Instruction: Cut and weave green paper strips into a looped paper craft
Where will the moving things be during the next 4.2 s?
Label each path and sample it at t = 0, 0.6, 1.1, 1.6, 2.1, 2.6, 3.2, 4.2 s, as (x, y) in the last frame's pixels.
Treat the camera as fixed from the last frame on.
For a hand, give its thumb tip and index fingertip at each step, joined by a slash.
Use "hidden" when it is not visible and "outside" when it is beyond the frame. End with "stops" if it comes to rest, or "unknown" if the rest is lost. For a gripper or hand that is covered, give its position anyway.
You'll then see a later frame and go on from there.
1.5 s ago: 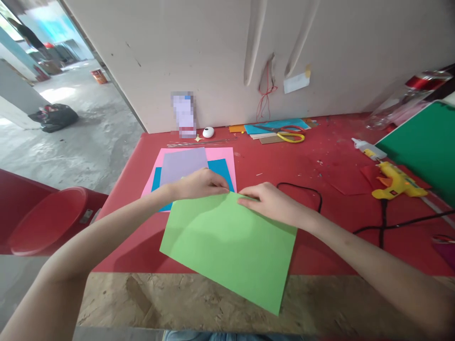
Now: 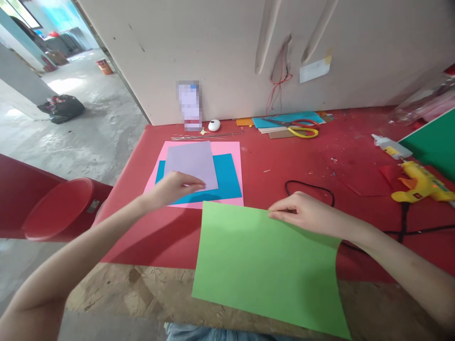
light green paper sheet: (269, 263) (254, 266) (270, 262) (272, 255) (264, 254) (249, 252) (218, 250) (226, 167)
left hand: (202, 188)/(206, 189) (237, 208)/(245, 214) (217, 202)/(220, 208) (206, 191)/(211, 190) (225, 207)/(223, 217) (209, 205)/(206, 215) (182, 201)/(179, 208) (164, 153)/(191, 169)
right hand: (268, 214)/(281, 230) (245, 211)/(259, 224) (261, 211)/(271, 229) (267, 208)/(266, 217) (233, 206)/(232, 209) (261, 204)/(258, 206) (284, 211)/(283, 215) (271, 158)/(266, 163)

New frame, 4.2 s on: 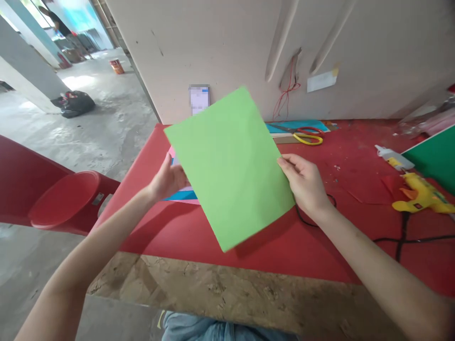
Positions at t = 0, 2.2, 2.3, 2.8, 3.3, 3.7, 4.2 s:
light green paper sheet: (233, 166) (267, 140) (280, 141) (280, 191) (255, 237) (229, 244) (231, 245)
left hand: (176, 148)/(199, 166) (232, 155)/(241, 153) (227, 147)/(241, 147) (235, 167)/(243, 166) (243, 189)/(225, 197) (225, 196)/(208, 202) (246, 202)/(242, 210)
right hand: (277, 159)/(272, 164) (288, 159)/(287, 154) (296, 158)/(298, 154) (352, 145)/(362, 124) (248, 186)/(257, 196) (306, 194)/(332, 204) (246, 206)/(269, 205)

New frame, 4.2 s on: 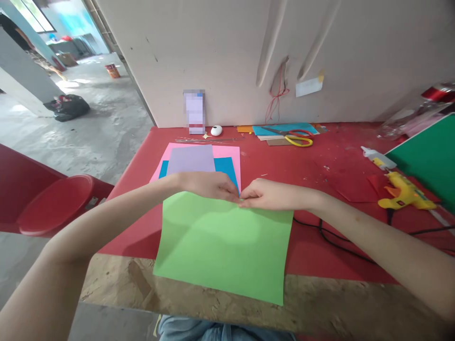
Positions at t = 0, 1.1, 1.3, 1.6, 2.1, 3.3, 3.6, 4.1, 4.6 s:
light green paper sheet: (224, 244) (271, 234) (251, 237) (248, 233) (270, 229) (239, 227) (226, 228) (198, 224) (211, 235)
left hand: (238, 202)/(235, 211) (218, 174)/(225, 175) (240, 189)/(244, 194) (230, 186)/(233, 193) (203, 180)/(206, 184) (212, 189)/(210, 196) (228, 190)/(228, 193) (209, 187)/(208, 193) (227, 194)/(231, 201)
right hand: (238, 206)/(259, 205) (260, 195)/(280, 198) (242, 194)/(264, 193) (239, 190)/(259, 188) (259, 190)/(282, 191) (257, 187)/(256, 189) (245, 188)/(244, 190) (281, 189)/(282, 192) (235, 199)/(243, 211)

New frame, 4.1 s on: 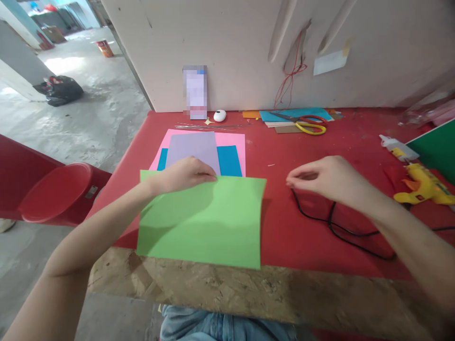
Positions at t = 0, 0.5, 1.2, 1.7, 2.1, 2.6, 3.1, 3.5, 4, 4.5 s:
light green paper sheet: (201, 218) (215, 230) (247, 157) (220, 192) (221, 194) (217, 195) (195, 156) (189, 152) (193, 140) (218, 164)
red and yellow scissors: (298, 121) (298, 121) (298, 121) (298, 121) (301, 115) (305, 127) (321, 172) (296, 196) (289, 202) (286, 211)
left hand: (213, 178)/(211, 185) (233, 186)/(236, 194) (165, 157)/(200, 169) (206, 197)/(206, 189) (205, 196)/(205, 194) (201, 194)/(200, 189) (177, 169)/(177, 164) (172, 164)/(174, 158) (177, 173)/(175, 158) (192, 202)/(199, 190)
right hand: (292, 181)/(293, 184) (242, 191)/(249, 205) (308, 166)/(302, 170) (313, 135)/(310, 121) (300, 124)/(302, 119) unknown

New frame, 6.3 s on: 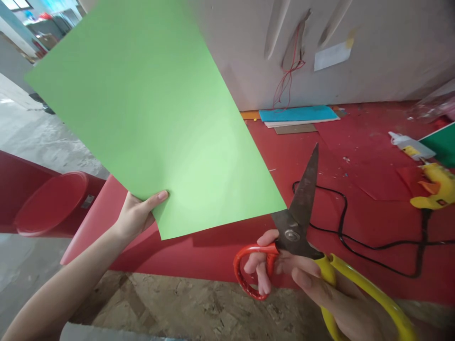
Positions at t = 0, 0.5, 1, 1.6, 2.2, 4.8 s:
light green paper sheet: (160, 116) (158, 114) (159, 119) (166, 123) (173, 129) (162, 122)
red and yellow scissors: (297, 246) (296, 253) (294, 253) (298, 254) (290, 254) (289, 292)
left hand: (170, 190)/(160, 162) (168, 186)/(157, 160) (172, 192)/(161, 163) (176, 198)/(167, 168) (175, 197)/(170, 169) (153, 189)/(158, 163)
right hand: (283, 258)/(265, 298) (289, 264)/(267, 263) (280, 276)/(271, 281) (286, 261)/(273, 270) (280, 293)/(261, 266) (284, 306)/(265, 306)

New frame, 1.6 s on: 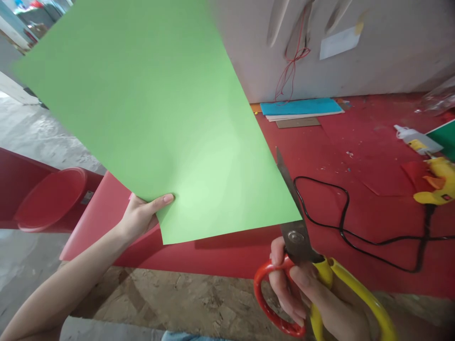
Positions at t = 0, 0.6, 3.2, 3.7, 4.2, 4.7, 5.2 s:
light green paper sheet: (162, 116) (170, 121) (159, 114) (173, 124) (186, 130) (189, 131) (180, 124)
red and yellow scissors: (300, 251) (292, 251) (291, 290) (294, 281) (297, 273) (300, 265) (296, 259)
left hand: (174, 194)/(165, 163) (173, 192)/(167, 164) (150, 185)/(155, 158) (164, 199)/(170, 173) (166, 192)/(170, 169) (172, 195)/(176, 174) (171, 192)/(172, 172)
right hand: (288, 258)/(273, 266) (281, 290)/(261, 262) (286, 304)/(265, 303) unknown

